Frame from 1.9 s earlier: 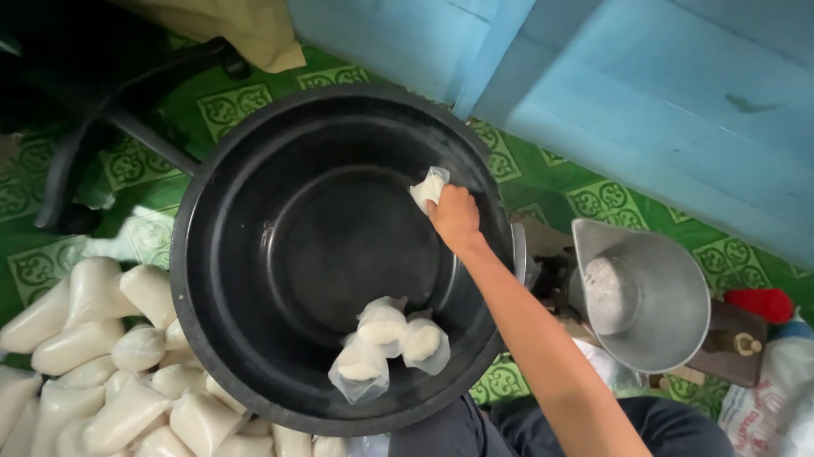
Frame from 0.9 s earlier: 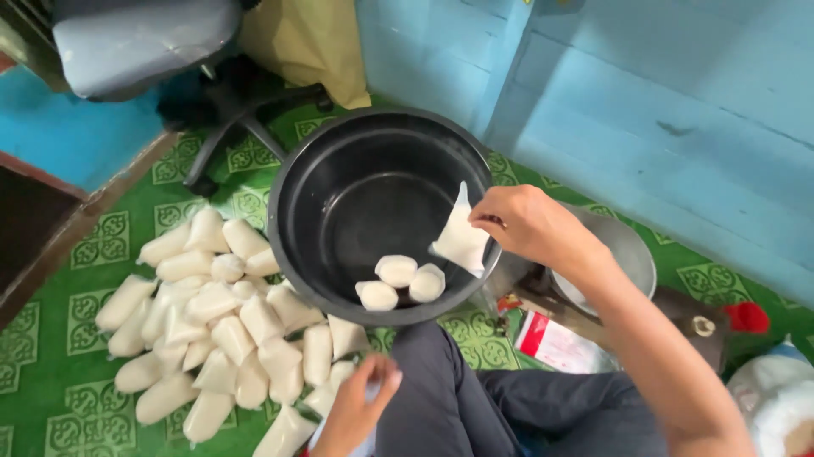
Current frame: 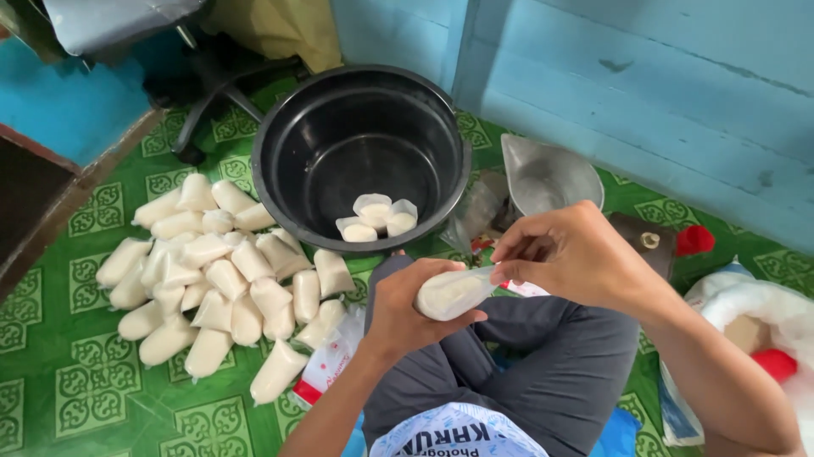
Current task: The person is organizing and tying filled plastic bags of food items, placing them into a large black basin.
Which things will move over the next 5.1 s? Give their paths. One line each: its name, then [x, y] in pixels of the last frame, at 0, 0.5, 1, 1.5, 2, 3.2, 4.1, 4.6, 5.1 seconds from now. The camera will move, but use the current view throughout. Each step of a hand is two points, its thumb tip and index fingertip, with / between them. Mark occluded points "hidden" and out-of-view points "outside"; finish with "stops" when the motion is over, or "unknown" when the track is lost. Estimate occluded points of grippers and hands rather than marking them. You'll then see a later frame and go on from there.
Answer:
small clear plastic bag of white sugar: [452, 294] [457, 313] [466, 331] [456, 325] [441, 328] [438, 297] [431, 308] [418, 304] [416, 309]
left hand: [482, 311]/[460, 263] [479, 340]/[456, 288] [489, 361]/[474, 337] [485, 333]/[457, 335] [475, 331]/[449, 337] [466, 307]/[443, 307] [447, 356]/[444, 300] [444, 337]/[433, 298] [443, 313]/[427, 312]
right hand: [503, 276]/[502, 264] [499, 343]/[483, 306] [503, 317]/[503, 323] [486, 318]/[482, 291] [446, 300]/[476, 304] [513, 301]/[479, 274] [432, 309]/[413, 295] [466, 322]/[440, 297] [451, 302]/[453, 293]

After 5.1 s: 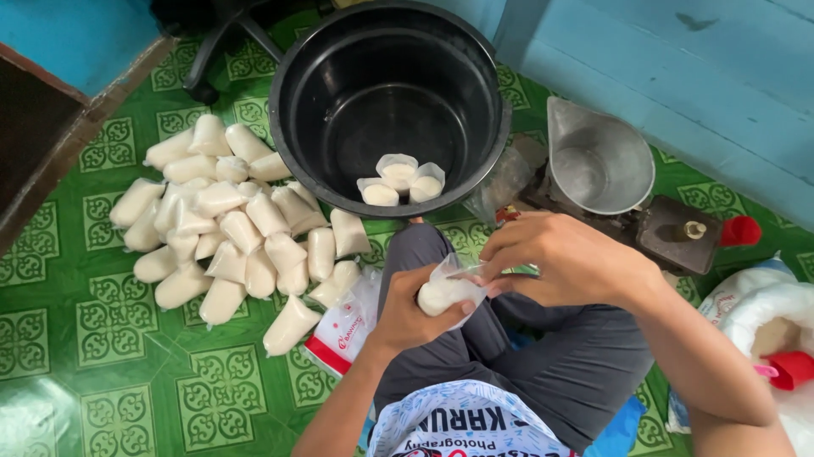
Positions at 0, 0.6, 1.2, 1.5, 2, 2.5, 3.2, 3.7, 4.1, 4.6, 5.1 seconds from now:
small clear plastic bag of white sugar: [446, 293] [440, 302] [452, 335] [439, 313] [438, 275] [414, 267] [412, 265] [427, 270] [427, 267] [430, 267] [425, 277]
left hand: [475, 301]/[457, 297] [477, 302]/[438, 316] [474, 350]/[469, 333] [473, 321]/[453, 314] [455, 285]/[445, 261] [412, 263]/[407, 257] [404, 273]/[401, 245] [411, 281]/[407, 260] [413, 274]/[397, 260] [410, 275]/[403, 266] [409, 272]/[403, 277]
right hand: [485, 290]/[487, 280] [432, 277]/[468, 271] [462, 310]/[501, 301] [444, 306]/[473, 281] [456, 261]/[457, 258] [424, 253]/[422, 255] [427, 250]/[425, 252] [428, 256]/[428, 255] [431, 256]/[429, 257] [435, 266]/[436, 254] [436, 272]/[440, 264]

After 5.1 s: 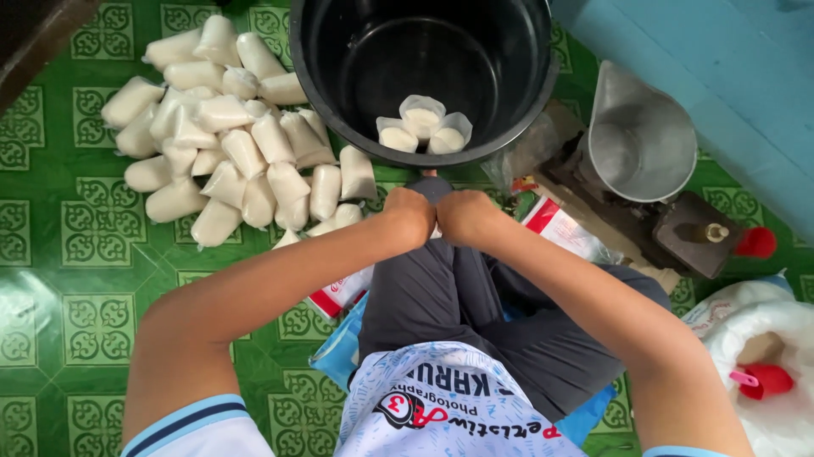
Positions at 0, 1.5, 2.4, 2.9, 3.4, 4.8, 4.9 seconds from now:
small clear plastic bag of white sugar: [436, 232] [441, 239] [454, 257] [454, 252] [450, 244] [461, 219] [465, 218]
left hand: [421, 224]/[414, 229] [422, 228]/[418, 238] [426, 251]/[422, 260] [437, 255]/[423, 261] [447, 228]/[433, 257] [450, 220]/[442, 242] [453, 215]/[443, 236]
right hand: [450, 229]/[455, 222] [451, 232]/[463, 232] [473, 251]/[480, 250] [471, 249]/[492, 261] [464, 232]/[490, 251] [468, 232]/[462, 241] [469, 230]/[463, 239]

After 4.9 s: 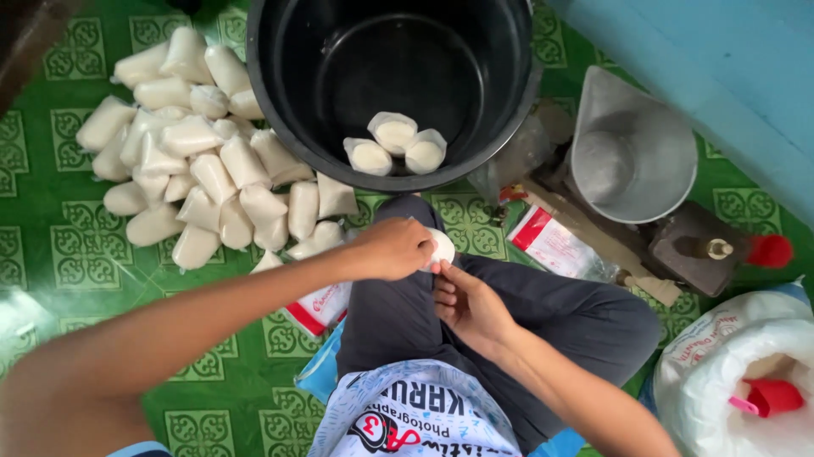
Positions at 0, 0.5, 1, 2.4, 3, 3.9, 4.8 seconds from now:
small clear plastic bag of white sugar: [439, 249] [518, 276] [641, 436] [455, 328] [465, 238] [424, 278] [417, 234]
left hand: [427, 245]/[417, 267] [493, 271]/[475, 261] [503, 325]/[504, 372] [446, 309]/[414, 331] [450, 242]/[426, 243] [408, 286]/[397, 283] [407, 221]/[409, 243]
right hand: [443, 262]/[437, 272] [496, 292]/[503, 295] [566, 336]/[541, 343] [486, 308]/[504, 325] [467, 256]/[453, 265] [451, 284]/[465, 282] [437, 217]/[438, 240]

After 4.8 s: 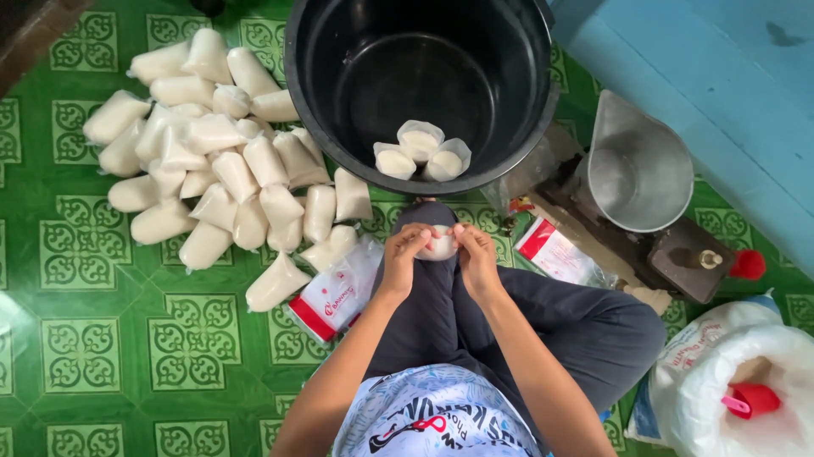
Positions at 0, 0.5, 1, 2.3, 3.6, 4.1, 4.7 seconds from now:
left hand: [430, 231]/[430, 252] [435, 241]/[443, 236] [436, 238]/[437, 238] [443, 241]/[437, 225] [435, 232]/[428, 243] [425, 230]/[420, 235] [436, 240]/[438, 240]
right hand: [457, 229]/[457, 250] [450, 244]/[448, 241] [444, 236]/[446, 230] [449, 233]/[447, 233] [443, 238]/[445, 241] [450, 243]/[453, 252] [444, 250]/[450, 243]

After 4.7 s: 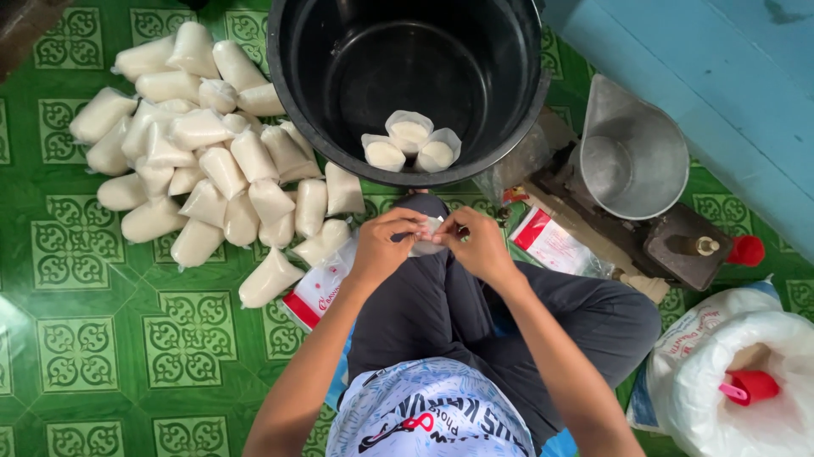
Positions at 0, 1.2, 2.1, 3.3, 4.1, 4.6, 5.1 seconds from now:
left hand: [428, 230]/[429, 230] [445, 250]/[431, 225] [424, 228]/[428, 242] [437, 228]/[431, 232] [433, 231]/[426, 203] [426, 231]/[416, 199] [429, 238]/[413, 201]
right hand: [436, 240]/[442, 233] [443, 232]/[443, 231] [446, 217]/[450, 224] [435, 229]/[437, 222] [439, 230]/[434, 226] [436, 228]/[431, 227] [441, 223]/[431, 230]

